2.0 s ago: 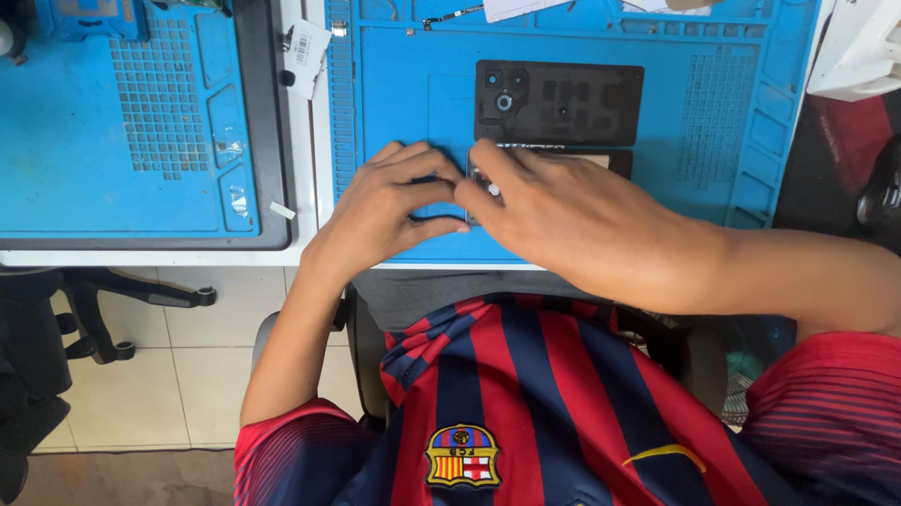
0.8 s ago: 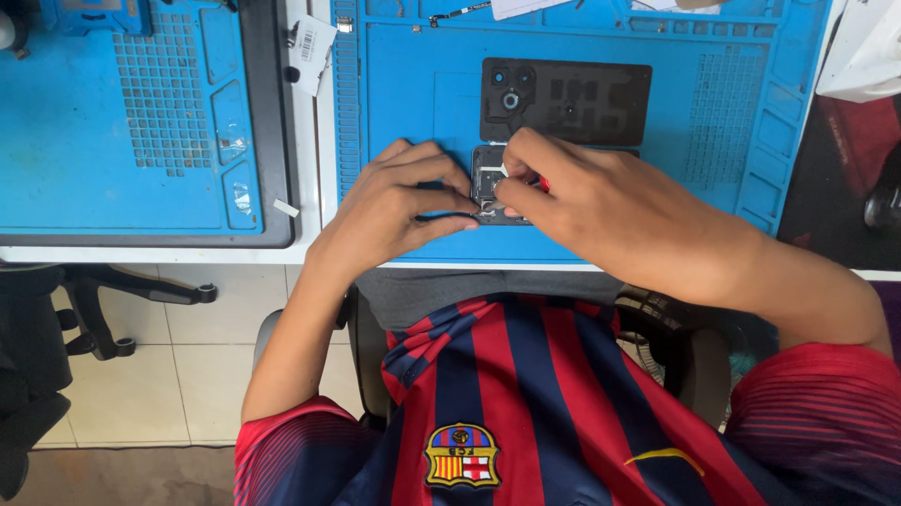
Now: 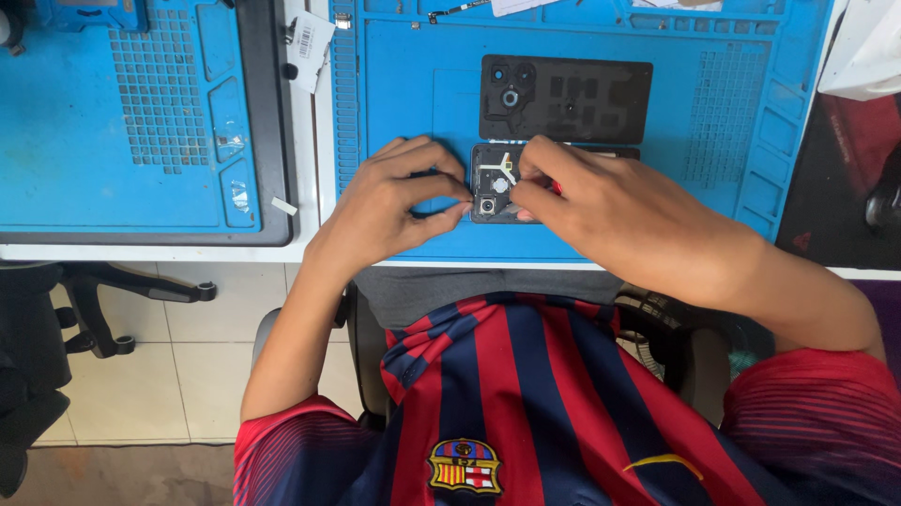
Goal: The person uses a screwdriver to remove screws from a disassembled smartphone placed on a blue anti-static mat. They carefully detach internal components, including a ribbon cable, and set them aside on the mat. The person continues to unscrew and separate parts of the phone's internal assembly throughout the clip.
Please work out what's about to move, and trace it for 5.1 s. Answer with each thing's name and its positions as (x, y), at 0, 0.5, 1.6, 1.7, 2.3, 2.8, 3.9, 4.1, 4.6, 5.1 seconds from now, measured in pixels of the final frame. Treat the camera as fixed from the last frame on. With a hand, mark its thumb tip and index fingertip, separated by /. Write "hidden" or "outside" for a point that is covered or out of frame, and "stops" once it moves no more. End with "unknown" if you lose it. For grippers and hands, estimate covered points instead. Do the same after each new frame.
silver precision screwdriver with red cap: (535, 191) hidden hidden hidden hidden hidden (548, 192) (565, 158) (573, 138) hidden
left hand: (465, 214)/(463, 199) (470, 182)/(468, 169) (466, 165)/(480, 148) (456, 191)/(464, 175) (465, 227)/(469, 203) (474, 236)/(472, 207) (472, 223)/(470, 208) (467, 201)/(462, 189) (462, 187)/(456, 176) (480, 149)/(476, 137)
right hand: (557, 219)/(528, 199) (526, 251)/(538, 238) (515, 241)/(509, 210) (493, 213)/(517, 189) (511, 219)/(486, 175) (528, 215)/(489, 173) (569, 211)/(542, 190) (583, 178)/(562, 162) (588, 161)/(561, 136) (550, 185)/(555, 170)

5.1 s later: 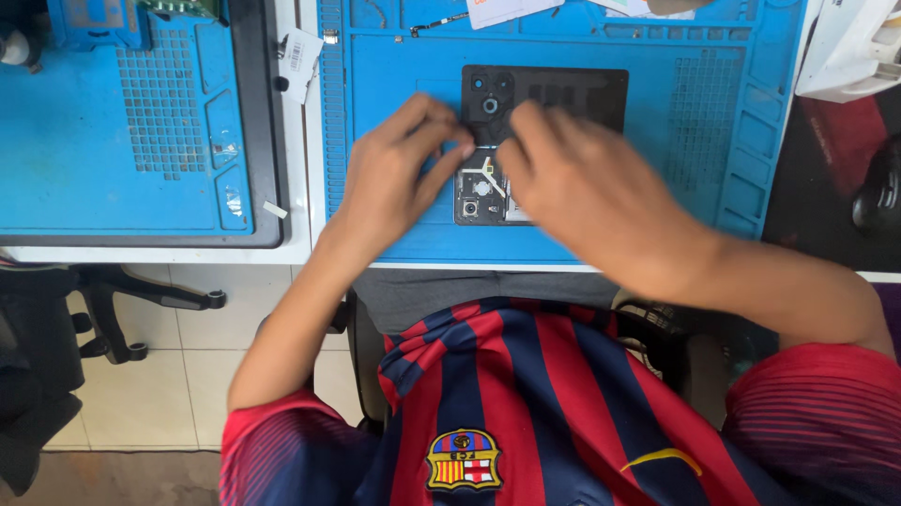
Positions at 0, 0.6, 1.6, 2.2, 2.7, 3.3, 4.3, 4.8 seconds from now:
left hand: (467, 151)/(463, 140) (544, 117)/(555, 108) (418, 127)/(439, 107) (413, 133)/(433, 125) (417, 136)/(434, 124) (417, 133)/(436, 123) (424, 123)/(431, 153) (452, 141)/(452, 130)
right hand: (532, 182)/(536, 167) (516, 214)/(516, 189) (506, 154)/(542, 129) (535, 155)/(524, 135) (536, 151)/(520, 127) (515, 155)/(544, 121) (511, 147)/(532, 124) (522, 163)/(529, 126)

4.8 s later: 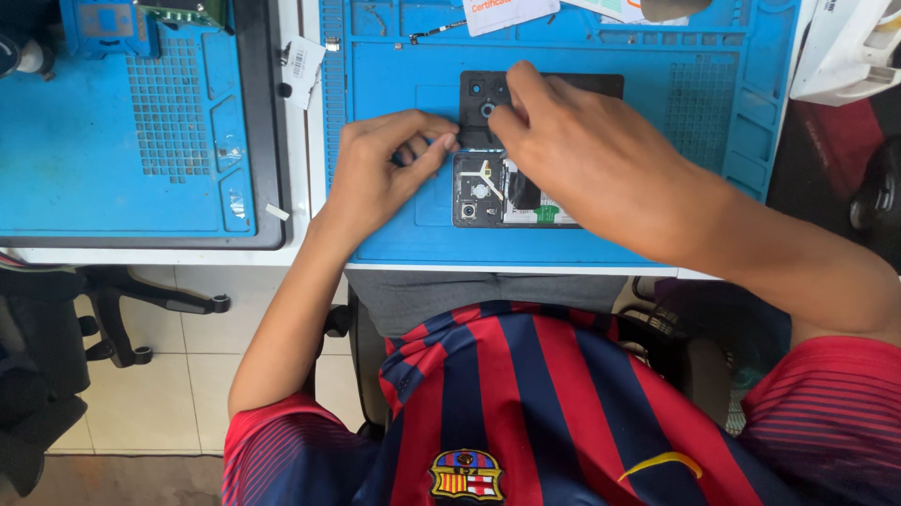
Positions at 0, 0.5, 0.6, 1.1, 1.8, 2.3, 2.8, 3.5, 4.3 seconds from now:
left hand: (450, 142)/(450, 132) (481, 166)/(488, 151) (483, 169)/(489, 152) (480, 170)/(488, 152) (481, 172)/(488, 152) (480, 168)/(485, 152) (480, 169)/(485, 154) (473, 174)/(482, 156) (476, 156)/(482, 138)
right hand: (519, 164)/(527, 128) (552, 159)/(534, 142) (560, 157)/(535, 140) (549, 149)/(535, 134) (555, 152)/(537, 140) (510, 175)/(540, 131) (528, 159)/(517, 128) (547, 172)/(526, 145) (516, 163)/(533, 110)

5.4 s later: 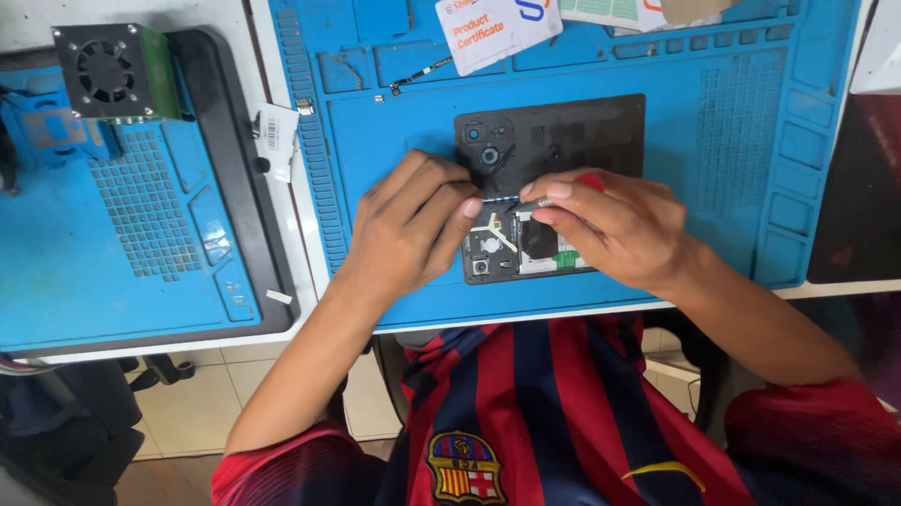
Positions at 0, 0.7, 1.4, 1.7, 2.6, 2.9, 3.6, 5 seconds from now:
silver precision screwdriver with red cap: (558, 195) (556, 212) (606, 216) (555, 252) (520, 273) (510, 268) (528, 280) (492, 240)
left hand: (479, 196)/(471, 195) (507, 228)/(503, 206) (515, 231)/(509, 214) (493, 176)/(484, 170) (511, 151)/(522, 138) (539, 175)/(549, 160) (461, 230)/(478, 159) (476, 260)/(485, 216)
right hand: (536, 215)/(550, 189) (542, 227)/(552, 199) (587, 234)/(624, 186) (537, 262)/(548, 237) (511, 280)/(506, 270) (502, 285)/(488, 270) (483, 285)/(455, 267) (481, 242)/(479, 215)

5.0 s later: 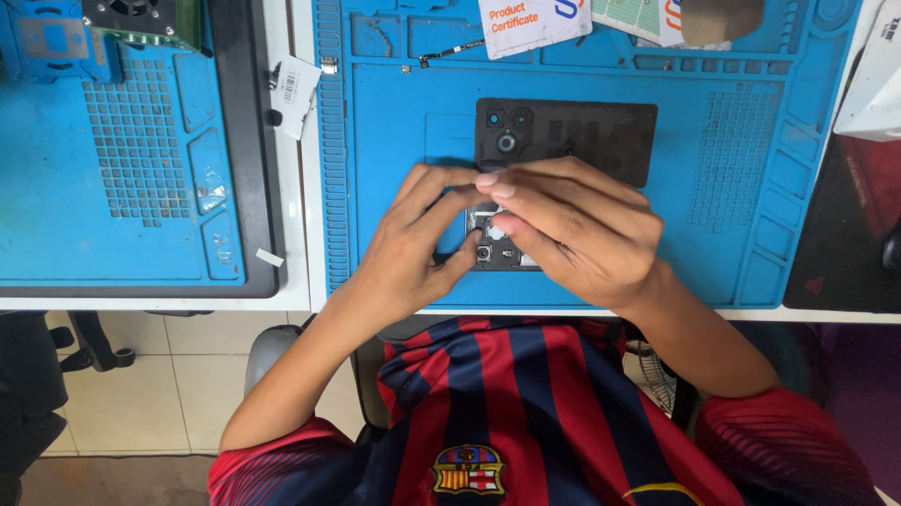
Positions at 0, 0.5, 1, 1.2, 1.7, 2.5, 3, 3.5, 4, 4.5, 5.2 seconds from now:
silver precision screwdriver with red cap: (507, 207) (510, 211) (534, 205) (555, 195) (686, 162) (531, 178) (493, 199) (499, 196) (502, 193) (506, 189) (510, 188)
left hand: (475, 241)/(491, 194) (485, 242)/(486, 208) (488, 238)/(486, 217) (484, 227)/(487, 209) (565, 154)/(586, 144) (427, 190)/(454, 167) (450, 196)/(464, 158) (484, 209)/(483, 175) (486, 214)/(483, 182) (463, 183)/(475, 165) (467, 191)/(478, 173)
right hand: (492, 211)/(498, 177) (496, 223)/(496, 181) (508, 220)/(526, 164) (536, 210)/(573, 146) (645, 155)/(765, 99) (509, 185)/(530, 145) (473, 206)/(485, 164) (495, 190)/(474, 151) (484, 212)/(461, 179) (501, 184)/(484, 138) (513, 178)/(498, 146)

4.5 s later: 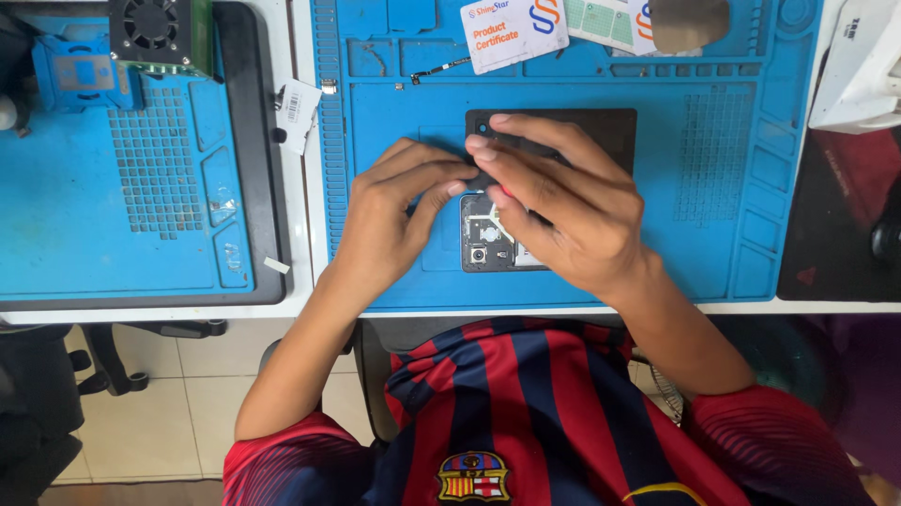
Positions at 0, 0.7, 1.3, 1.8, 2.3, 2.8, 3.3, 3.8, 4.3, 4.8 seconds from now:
silver precision screwdriver with red cap: (498, 187) (502, 185) (503, 174) (522, 170) (503, 177) hidden hidden hidden (496, 182) (501, 183)
left hand: (460, 186)/(470, 169) (465, 194)/(474, 177) (471, 204)/(478, 185) (470, 202)/(468, 187) (451, 178)/(446, 163) (451, 178)/(450, 157) (524, 144)/(531, 131) (507, 147)/(519, 130) (446, 163)/(450, 150) (465, 188)/(467, 172)
right hand: (494, 183)/(475, 139) (505, 177)/(488, 146) (488, 185)/(493, 130) (505, 175)/(525, 115) (483, 189)/(494, 136) (453, 218)/(449, 181) (473, 225)/(439, 203) (493, 196)/(462, 167) (489, 187)/(480, 139) (510, 169)/(494, 140)

